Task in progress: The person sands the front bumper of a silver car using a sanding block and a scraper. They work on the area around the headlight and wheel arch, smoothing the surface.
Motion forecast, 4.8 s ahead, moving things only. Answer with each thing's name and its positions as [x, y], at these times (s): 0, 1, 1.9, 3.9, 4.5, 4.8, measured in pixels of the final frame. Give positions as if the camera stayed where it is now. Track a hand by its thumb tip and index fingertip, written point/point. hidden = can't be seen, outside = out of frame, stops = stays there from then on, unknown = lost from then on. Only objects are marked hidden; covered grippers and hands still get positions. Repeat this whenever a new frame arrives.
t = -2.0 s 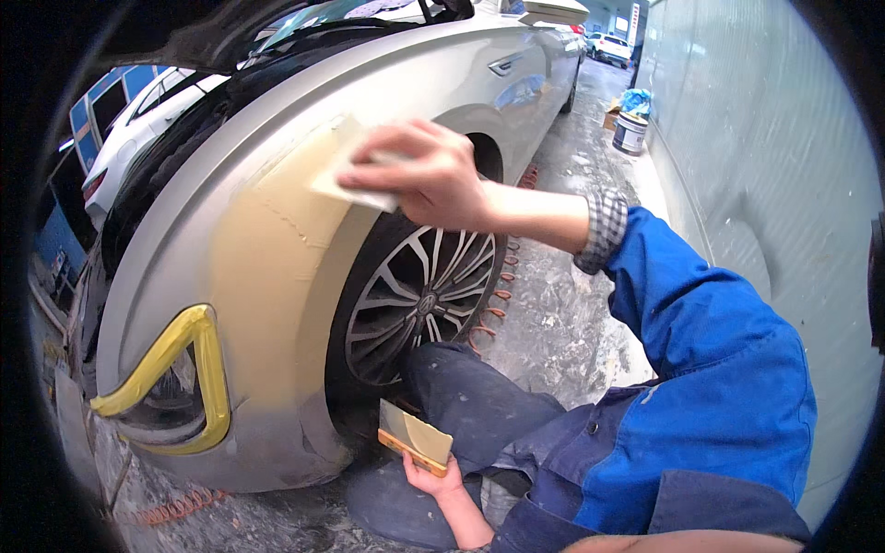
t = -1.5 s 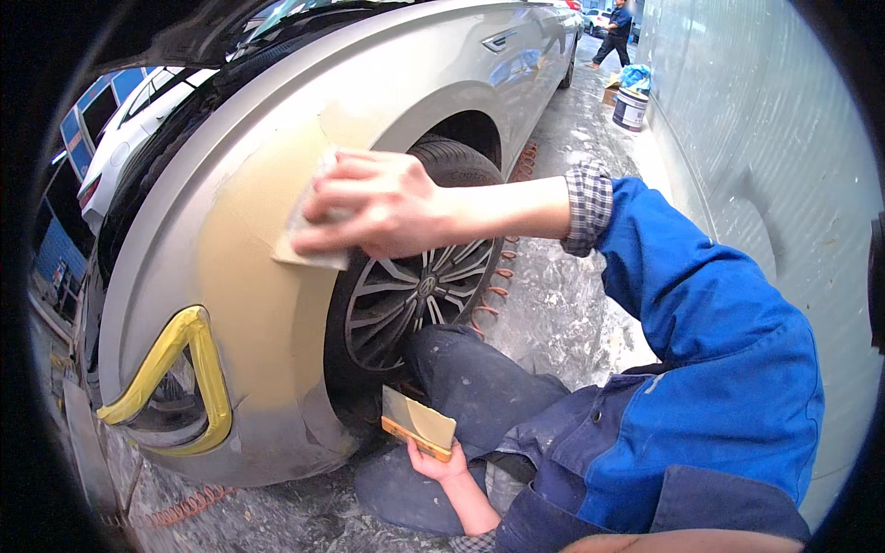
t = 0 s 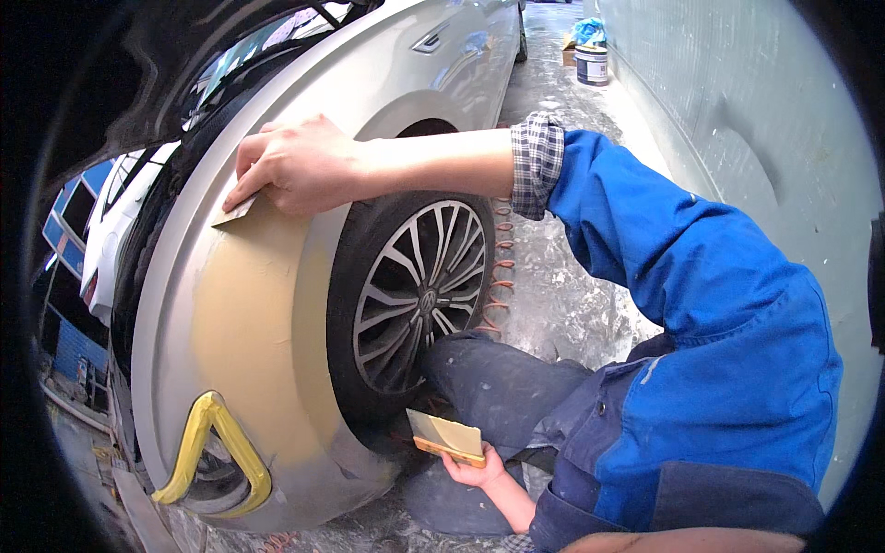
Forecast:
flat metal putty spreader: [238, 209] [284, 208] [351, 225] [478, 406] [447, 407] [454, 410]
wide scraper with orange handle: [447, 437] [451, 437] [449, 436] [440, 435] [421, 437] [424, 440]
left hand: [440, 455]/[438, 436] [441, 453]/[440, 437] [439, 452]/[440, 436] [437, 458]/[425, 434] [428, 451]/[414, 440] [429, 452]/[417, 442]
right hand: [266, 193]/[231, 212] [311, 193]/[278, 216] [357, 224]/[331, 250] [498, 416]/[492, 434] [479, 417]/[456, 444] [483, 423]/[463, 447]

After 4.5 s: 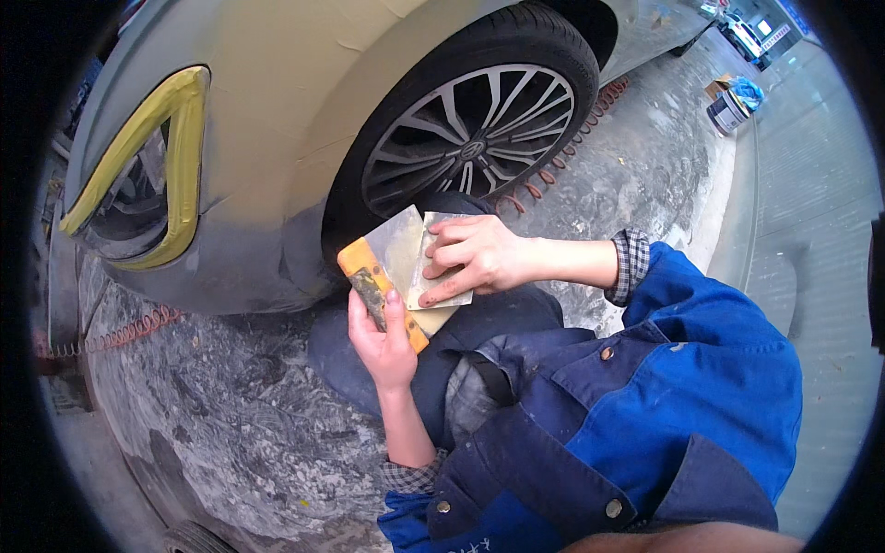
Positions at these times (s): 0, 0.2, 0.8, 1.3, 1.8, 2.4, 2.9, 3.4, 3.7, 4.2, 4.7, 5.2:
flat metal putty spreader: [440, 260] [443, 268] [445, 284] [441, 264] [417, 251] [471, 309] [267, 123] [226, 129] [221, 66] [289, 115] [449, 281] [475, 242]
wide scraper with orange handle: [391, 274] [392, 279] [354, 303] [377, 326] [370, 327] [395, 306] [381, 316] [384, 317] [383, 318] [382, 315] [367, 301] [387, 293]
left hand: [390, 294]/[380, 273] [389, 296]/[382, 277] [342, 326]/[318, 313] [353, 345]/[362, 315] [348, 350]/[331, 324] [384, 319]/[396, 297] [377, 327]/[384, 314] [377, 324]/[386, 315] [376, 324]/[385, 316] [372, 323]/[383, 308] [355, 325]/[349, 294] [359, 319]/[355, 293]
right hand: [461, 291]/[424, 305] [460, 300]/[427, 313] [460, 311]/[434, 330] [453, 296]/[430, 306] [441, 286]/[414, 273] [467, 296]/[448, 284] [325, 199]/[294, 181] [275, 180]/[253, 169] [283, 121]/[259, 114] [377, 140]/[325, 148] [483, 269]/[467, 246] [485, 230]/[474, 222]

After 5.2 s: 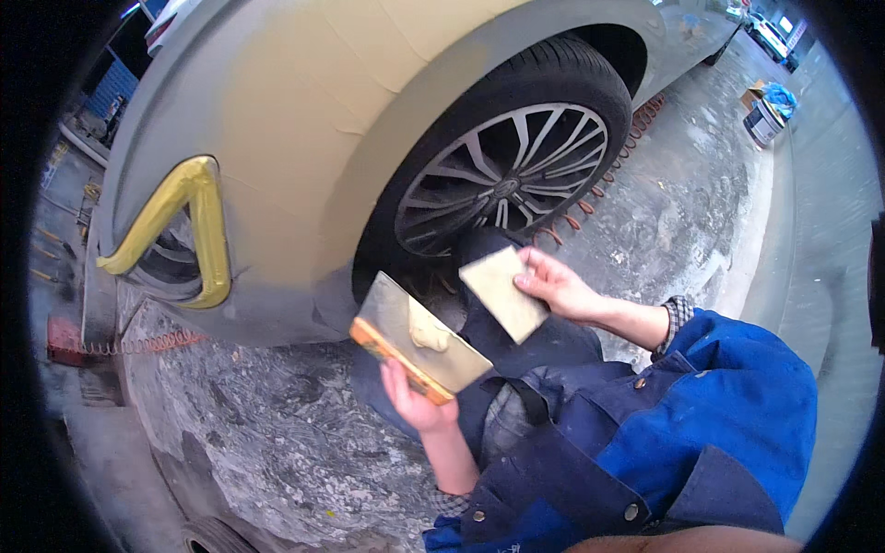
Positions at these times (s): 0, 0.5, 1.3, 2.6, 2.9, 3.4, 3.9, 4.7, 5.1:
flat metal putty spreader: [503, 293] [474, 306] [404, 222] [392, 220] [371, 235] [368, 238] [403, 219] [369, 211] [383, 209]
left hand: [389, 364]/[387, 337] [405, 359]/[378, 336] [412, 350]/[414, 337] stops
right hand: [513, 282]/[503, 272] [493, 347]/[468, 350] [428, 255]/[392, 267] [411, 256]/[374, 262] [394, 270]/[361, 274] [388, 275]/[357, 278] [428, 257]/[391, 254] [388, 250]/[353, 258] [409, 242]/[367, 251]

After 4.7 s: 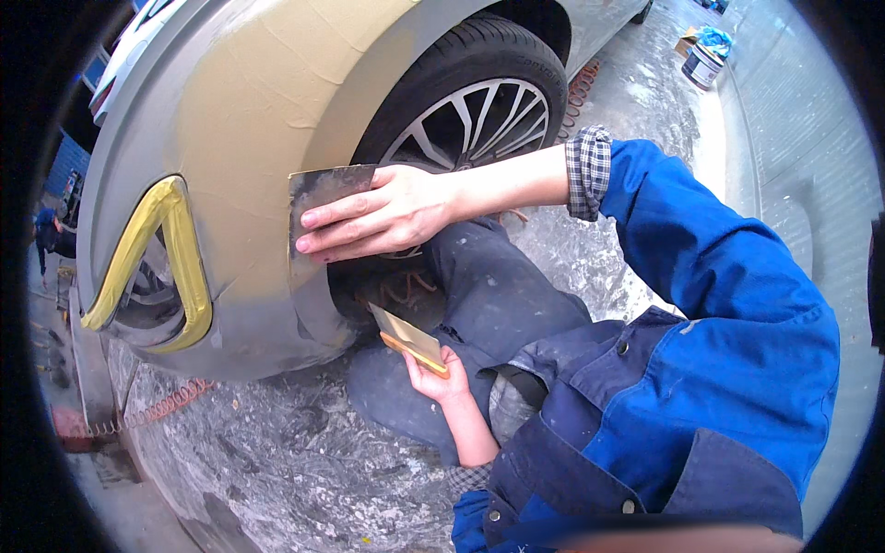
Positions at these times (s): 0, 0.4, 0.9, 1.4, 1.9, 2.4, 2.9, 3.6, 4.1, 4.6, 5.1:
flat metal putty spreader: [332, 210] [345, 207] [444, 296] [447, 264] [449, 310] [355, 184] [326, 180] [350, 151] [375, 148] [354, 105] [390, 114]
wide scraper with orange handle: [409, 339] [409, 340] [416, 330] [418, 339] [384, 340] [387, 369] [400, 360] stops
left hand: [401, 355]/[401, 337] [402, 355]/[399, 337] [409, 352]/[413, 323] [403, 363]/[391, 338] [394, 373]/[360, 373] [387, 374]/[391, 359] [398, 363]/[406, 350] stops
right hand: [357, 245]/[325, 258] [375, 235]/[337, 250] [488, 315]/[456, 341] [478, 284]/[444, 298] [480, 324]/[448, 341] [385, 226]/[344, 238] [357, 222]/[311, 229] [381, 194]/[340, 196] [393, 183]/[358, 181] [370, 151]/[336, 144] [403, 149]/[372, 143]

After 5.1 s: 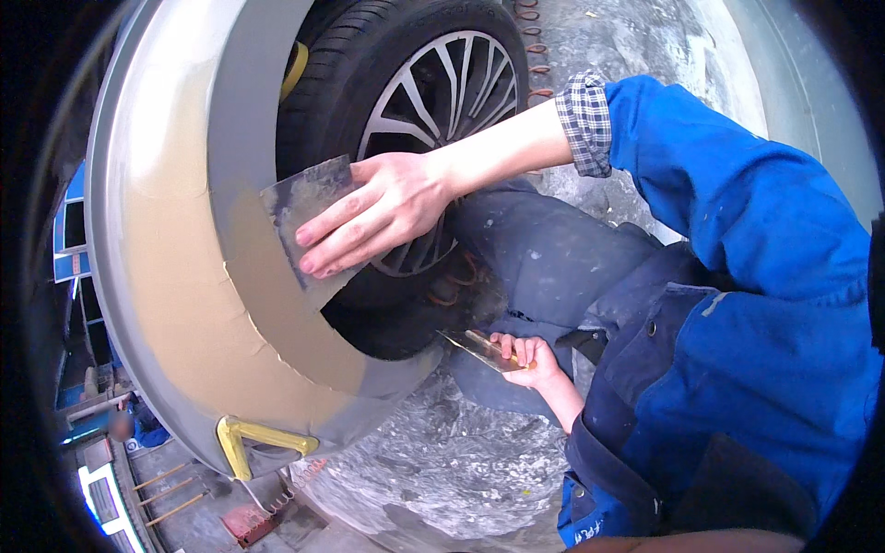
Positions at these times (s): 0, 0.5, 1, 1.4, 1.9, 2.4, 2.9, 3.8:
flat metal putty spreader: [315, 229] [267, 221] [280, 205] [285, 134] [313, 177] [272, 202] [317, 145] [295, 246]
right hand: [353, 245]/[321, 276] [312, 252]/[274, 283] [322, 231]/[287, 259] [315, 173]/[271, 183] [341, 207]/[311, 230] [303, 231]/[268, 254] [342, 187]/[303, 199] [333, 266]/[303, 297]

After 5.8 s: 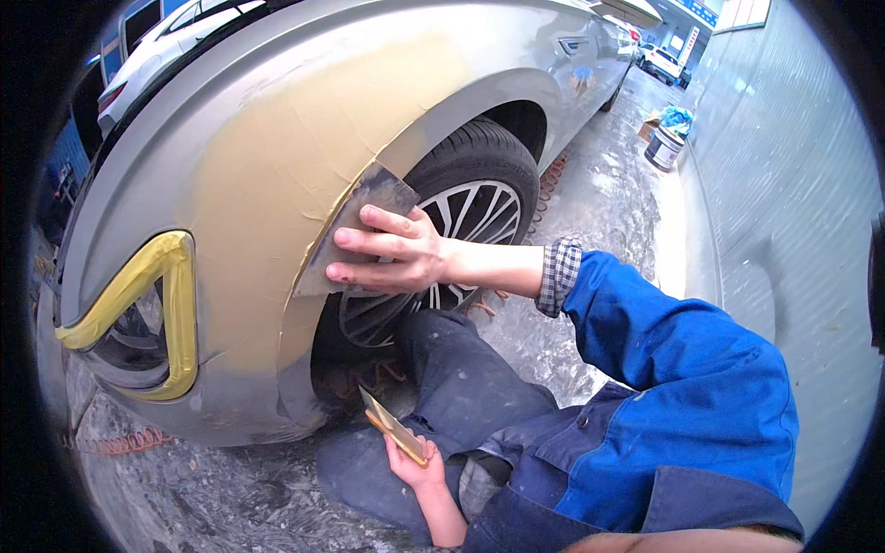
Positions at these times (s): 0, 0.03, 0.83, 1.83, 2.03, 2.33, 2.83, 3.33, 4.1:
flat metal putty spreader: [357, 231] [357, 231] [386, 233] [326, 326] [323, 326] [330, 320] [330, 327] [320, 323] [351, 302]
right hand: [353, 272]/[330, 277] [352, 271]/[330, 276] [383, 265]/[362, 268] [344, 354]/[316, 366] [342, 352]/[312, 365] [350, 347]/[318, 359] [351, 351]/[317, 366] [339, 349]/[308, 361] [369, 331]/[338, 347]

